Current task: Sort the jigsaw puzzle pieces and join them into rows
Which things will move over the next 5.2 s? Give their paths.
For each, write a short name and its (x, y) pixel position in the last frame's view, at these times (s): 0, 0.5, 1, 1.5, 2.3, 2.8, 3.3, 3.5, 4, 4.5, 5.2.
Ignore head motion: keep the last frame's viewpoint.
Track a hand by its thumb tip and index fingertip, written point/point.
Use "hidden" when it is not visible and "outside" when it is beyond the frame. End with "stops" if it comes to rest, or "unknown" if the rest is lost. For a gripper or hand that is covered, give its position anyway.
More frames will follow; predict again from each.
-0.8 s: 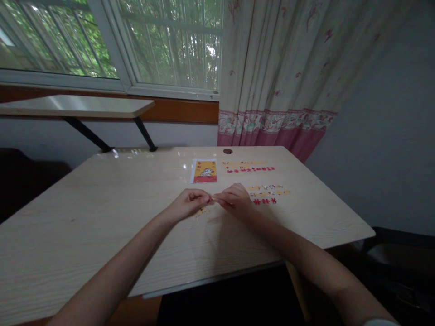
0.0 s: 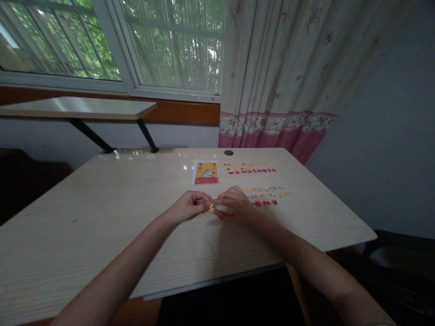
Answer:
yellow puzzle piece: (212, 207) (240, 180) (243, 178) (254, 169) stops
yellow puzzle piece with dark markings: hidden hidden hidden hidden hidden hidden hidden (214, 209) (221, 202) (225, 194) (214, 198)
left hand: (210, 207)/(207, 211) (202, 194)/(203, 195) (198, 196)/(200, 197) (199, 197)/(200, 199) (199, 197)/(200, 199) (199, 197)/(200, 199) (204, 215)/(203, 206) (204, 215)/(204, 209) (202, 203)/(205, 200) (203, 198)/(202, 202) (210, 200)/(209, 205)
right hand: (215, 212)/(213, 204) (238, 184)/(238, 177) (242, 181)/(241, 174) (256, 168)/(258, 169) (256, 171)/(257, 171) (258, 168)/(255, 168) (219, 208)/(215, 202) (217, 215)/(214, 210) (222, 205)/(222, 204) (225, 193)/(224, 195) (219, 200)/(217, 196)

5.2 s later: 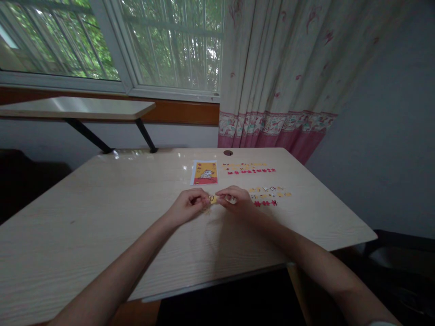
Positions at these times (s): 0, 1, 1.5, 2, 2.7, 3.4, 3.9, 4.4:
yellow puzzle piece with dark markings: (213, 198) (230, 182) (240, 175) (258, 166) stops
left hand: (209, 201)/(208, 206) (201, 200)/(200, 202) (198, 199)/(194, 203) (199, 200)/(195, 204) (199, 200)/(195, 203) (199, 210)/(194, 206) (199, 207)/(198, 210) (199, 201)/(196, 204)
right hand: (218, 200)/(216, 197) (233, 186)/(231, 179) (243, 177)/(241, 172) (260, 168)/(260, 166) (262, 168)/(259, 168) (208, 221)/(206, 212) (216, 209)/(216, 212) (213, 216)/(213, 210)

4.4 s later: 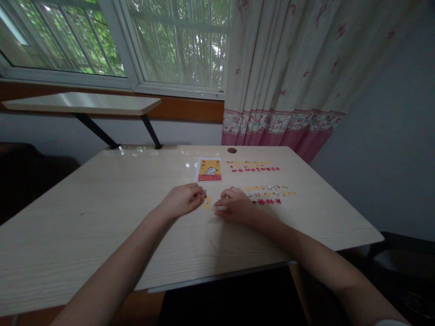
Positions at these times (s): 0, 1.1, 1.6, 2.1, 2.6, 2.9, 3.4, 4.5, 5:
plain yellow puzzle piece: hidden (218, 203) (217, 195) (219, 192) (237, 178) (235, 180) (254, 171) hidden hidden
left hand: (203, 197)/(200, 200) (208, 199)/(208, 201) (215, 198)/(215, 201) (213, 195)/(213, 199) (201, 191)/(199, 194) (200, 192)/(198, 196) (199, 192)/(196, 197) (202, 199)/(204, 196) (203, 199)/(203, 200)
right hand: (217, 212)/(217, 206) (219, 203)/(223, 206) (220, 200)/(219, 193) (222, 197)/(220, 189) (239, 182)/(238, 174) (238, 184)/(236, 176) (255, 176)/(254, 169) (280, 179)/(277, 177) (227, 190)/(220, 186)

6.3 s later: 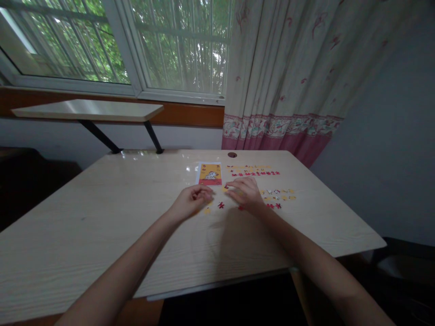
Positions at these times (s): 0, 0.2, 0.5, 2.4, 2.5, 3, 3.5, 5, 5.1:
yellow puzzle piece with red spot: (226, 190) (236, 180) (237, 181) (270, 169) stops
left hand: (210, 197)/(211, 194) (202, 196)/(204, 195) (200, 197)/(202, 196) (200, 197)/(202, 197) (200, 197)/(202, 197) (197, 196)/(197, 199) (203, 199)/(204, 201) unknown
right hand: (227, 192)/(226, 186) (237, 184)/(237, 178) (238, 185)/(237, 179) (273, 167)/(270, 166) (274, 167)/(270, 166) (259, 169)/(256, 169) (224, 209)/(220, 205) (220, 206)/(219, 199) (220, 207)/(218, 199)

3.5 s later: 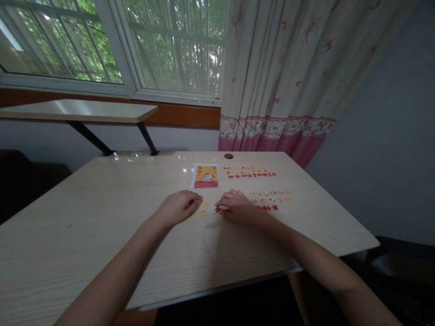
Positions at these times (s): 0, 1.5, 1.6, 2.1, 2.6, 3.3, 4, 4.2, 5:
red puzzle piece: (217, 208) (213, 205) (213, 207) (217, 200) (227, 191) (284, 200) (283, 208) stops
right hand: (220, 213)/(217, 208) (216, 209)/(215, 202) (216, 210)/(214, 202) (221, 206)/(218, 197) (231, 195)/(229, 187) (287, 204)/(283, 199) (287, 208)/(283, 202) (276, 199)/(272, 197) (201, 205)/(203, 204)

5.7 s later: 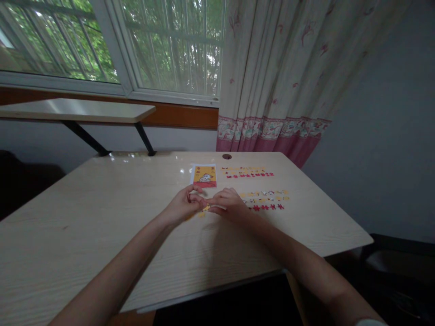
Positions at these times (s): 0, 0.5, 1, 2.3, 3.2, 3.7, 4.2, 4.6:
yellow puzzle piece: (207, 207) (224, 190) (229, 187) hidden hidden hidden hidden hidden
yellow puzzle piece with small dot: (202, 215) (202, 215) (202, 215) (203, 213) (204, 213) (209, 202) (217, 196) (233, 183)
left hand: (207, 204)/(201, 194) (199, 197)/(197, 198) (194, 205)/(192, 206) (200, 214)/(202, 211) (201, 214)/(203, 212) (207, 203)/(201, 195) (203, 204)/(201, 199) (190, 214)/(183, 214)
right hand: (208, 211)/(205, 203) (226, 193)/(224, 187) (231, 191)/(231, 186) (204, 219)/(206, 212) (207, 213)/(208, 211) (211, 206)/(209, 200) (220, 200)/(218, 194) (236, 186)/(235, 180)

